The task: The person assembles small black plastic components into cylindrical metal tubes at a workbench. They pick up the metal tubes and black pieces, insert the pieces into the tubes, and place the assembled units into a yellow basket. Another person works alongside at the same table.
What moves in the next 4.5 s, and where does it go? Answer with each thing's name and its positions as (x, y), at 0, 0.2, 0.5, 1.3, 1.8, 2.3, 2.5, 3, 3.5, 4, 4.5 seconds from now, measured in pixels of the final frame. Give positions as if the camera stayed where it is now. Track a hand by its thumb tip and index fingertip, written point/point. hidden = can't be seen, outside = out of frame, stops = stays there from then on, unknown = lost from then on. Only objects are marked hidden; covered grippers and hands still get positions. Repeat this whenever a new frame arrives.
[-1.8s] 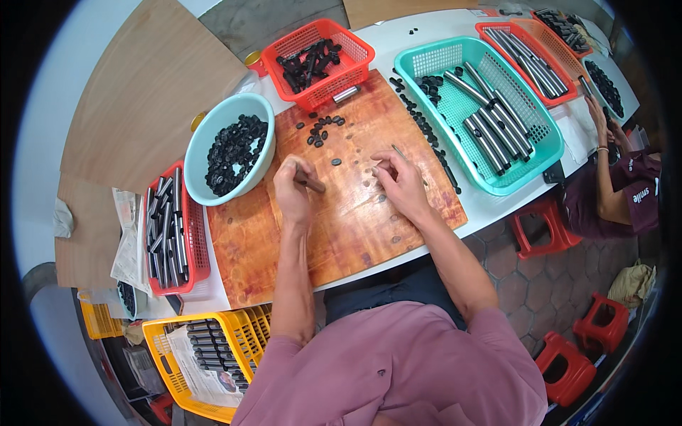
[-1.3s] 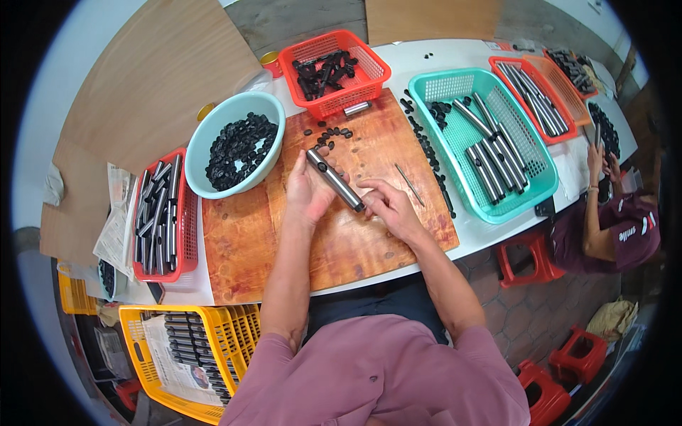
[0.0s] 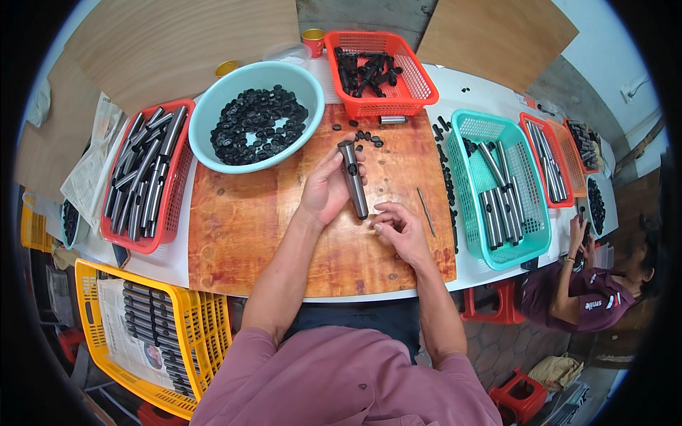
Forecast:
long metal tube with side hole: (354, 180) (354, 178) (351, 180) (350, 191) (357, 194) (377, 195) (383, 197) (376, 190) (372, 188) (367, 186) (349, 179)
left hand: (341, 153)/(353, 136) (344, 153)/(351, 134) (346, 154)/(352, 135) (329, 151)/(351, 169) (342, 157)/(354, 175) (389, 206)/(394, 186) (394, 211)/(400, 187) (388, 197)/(391, 179) (386, 187)/(382, 177) (376, 178)/(378, 163) (333, 152)/(356, 149)
right hand: (377, 225)/(377, 208) (381, 203)/(379, 194) (382, 190)/(380, 184) (355, 216)/(363, 202) (361, 213)/(367, 199) (362, 209)/(367, 186) (362, 209)/(366, 195) (359, 210)/(360, 197) (354, 215)/(361, 202) (352, 216)/(360, 200) (377, 199)/(377, 190)

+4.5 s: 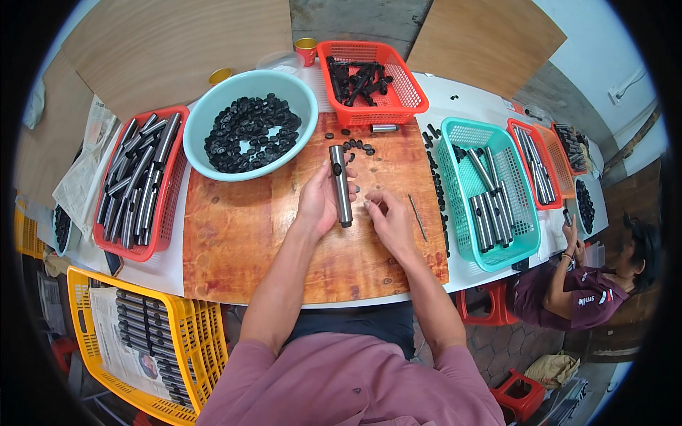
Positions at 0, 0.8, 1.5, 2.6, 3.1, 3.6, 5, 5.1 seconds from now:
long metal tube with side hole: (341, 186) (338, 185) (353, 194) (358, 213) (366, 207) (360, 196) (336, 214) (334, 215)
left hand: (325, 160)/(347, 157) (328, 166)/(343, 162) (348, 176)/(360, 171) (366, 187)/(374, 196) (375, 190)/(379, 202) (366, 198)/(367, 198) (344, 222)/(342, 207) (343, 221)/(341, 208)
right hand: (369, 205)/(369, 197) (362, 197)/(361, 187) (363, 188)/(364, 174) (368, 178)/(366, 163) (379, 176)/(381, 159) (377, 175)/(374, 163) (338, 180)/(339, 178) (335, 178)/(338, 178)

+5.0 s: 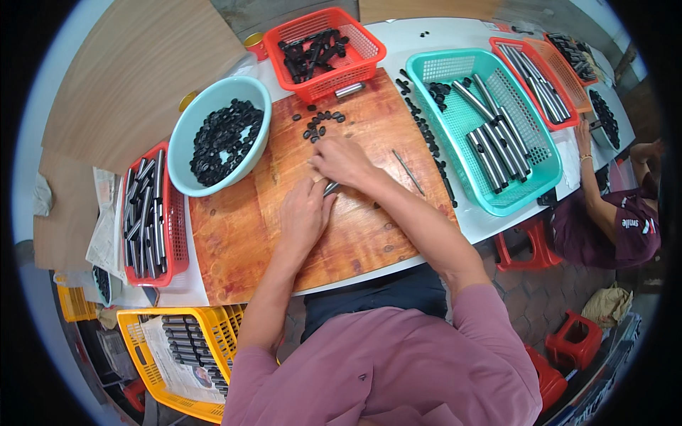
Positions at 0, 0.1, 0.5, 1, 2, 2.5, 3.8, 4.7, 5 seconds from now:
long metal tube with side hole: (325, 192) (324, 193) (322, 193) (324, 197) (324, 185) (304, 184) (309, 182) (298, 177) (307, 176)
left hand: (333, 197)/(326, 183) (332, 197)/(325, 184) (331, 196)/(324, 185) (333, 200)/(326, 189) (330, 191)/(321, 180) (295, 162)/(312, 168) (302, 165)/(317, 165) (290, 160)/(301, 151) (295, 161)/(312, 152)
right hand: (318, 157)/(322, 155) (315, 157)/(321, 155) (313, 158)/(322, 153) (315, 157)/(324, 154) (328, 135)/(331, 143) (337, 128)/(341, 133) (334, 133)/(339, 136) (335, 135)/(332, 125) (336, 137)/(332, 129)

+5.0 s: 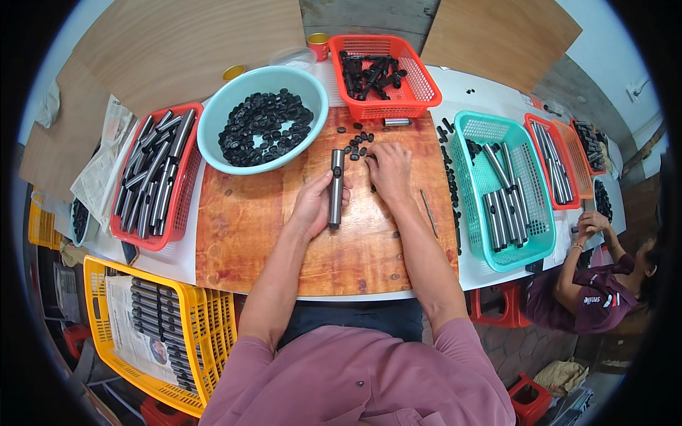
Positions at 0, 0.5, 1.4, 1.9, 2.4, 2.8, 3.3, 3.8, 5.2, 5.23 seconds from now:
long metal tube with side hole: (336, 189) (343, 190) (340, 196) (339, 195) (338, 198) (355, 200) (354, 208) (354, 212) (348, 215) (349, 215)
small black oval plastic cap: (364, 152) (348, 175) (347, 179) hidden hidden hidden hidden hidden hidden hidden
left hand: (329, 171)/(346, 168) (337, 175)/(350, 165) (338, 173)/(353, 174) (335, 169)/(356, 174) (341, 174)/(355, 181) (364, 201)/(368, 181) (357, 217)/(359, 196) (361, 219)/(358, 204) (358, 220)/(353, 209) (358, 220)/(353, 208)
right hand: (370, 160)/(369, 152) (354, 181)/(356, 173) (355, 179)/(360, 172) (373, 184)/(374, 181) (374, 181)/(374, 179) (376, 174)/(372, 174) (373, 201)/(368, 192) (368, 190)/(369, 188) (353, 169)/(358, 172) (354, 169)/(358, 172)

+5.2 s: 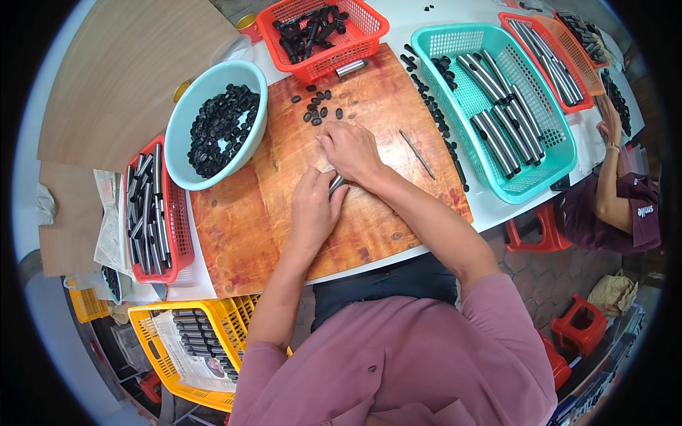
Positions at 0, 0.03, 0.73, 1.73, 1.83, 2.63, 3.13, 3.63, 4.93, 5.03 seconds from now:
long metal tube with side hole: (332, 186) (334, 187) (326, 167) (330, 155) (331, 155) (334, 168) (333, 171) (339, 184) (341, 193) (341, 193)
short metal cylinder with black tip: (351, 67) (351, 67) (351, 67) (351, 67) (351, 67) (351, 67) (353, 78) (357, 96) (337, 135) (339, 135)
left hand: (344, 189)/(334, 179) (344, 189)/(334, 179) (336, 169)/(330, 159) (345, 165)/(338, 145) (344, 164)/(339, 143) (325, 149)/(345, 140) (328, 155)/(345, 142) (334, 184)/(356, 167) (336, 178)/(363, 174) (336, 178)/(364, 175)
right hand: (322, 138)/(329, 138) (323, 137)/(330, 138) (348, 110)/(344, 126) (356, 111)/(353, 129) (356, 111)/(353, 129) (365, 80)/(362, 74) (367, 79)/(362, 72) (364, 92)/(358, 75) (340, 142)/(333, 111) (343, 141)/(335, 113)

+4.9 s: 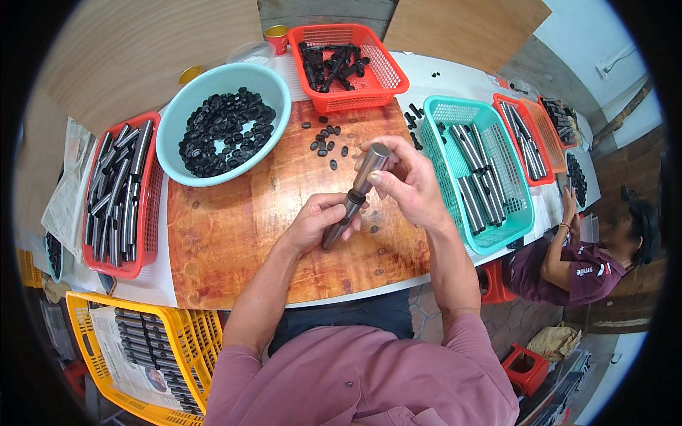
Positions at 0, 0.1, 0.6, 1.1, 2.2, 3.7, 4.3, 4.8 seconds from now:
long metal tube with side hole: (342, 220) (343, 220) (341, 221) (343, 220) (347, 231) (360, 232) (360, 230) (360, 223)
short metal cylinder with black tip: (370, 168) (371, 168) (378, 170) (378, 174) (387, 190) (394, 210) (395, 205) (395, 201)
left hand: (344, 206)/(363, 207) (344, 205)/(364, 208) (339, 211)/(361, 210) (340, 214)/(362, 211) (354, 215)/(371, 220) (378, 231)/(368, 225) (380, 229)/(369, 224) (377, 220)/(362, 213)
right hand: (369, 174)/(366, 146) (371, 174)/(367, 148) (378, 175)/(377, 151) (376, 180)/(376, 156) (377, 175)/(377, 176) (417, 150)/(398, 172) (408, 148)/(393, 175) (420, 137)/(404, 169)

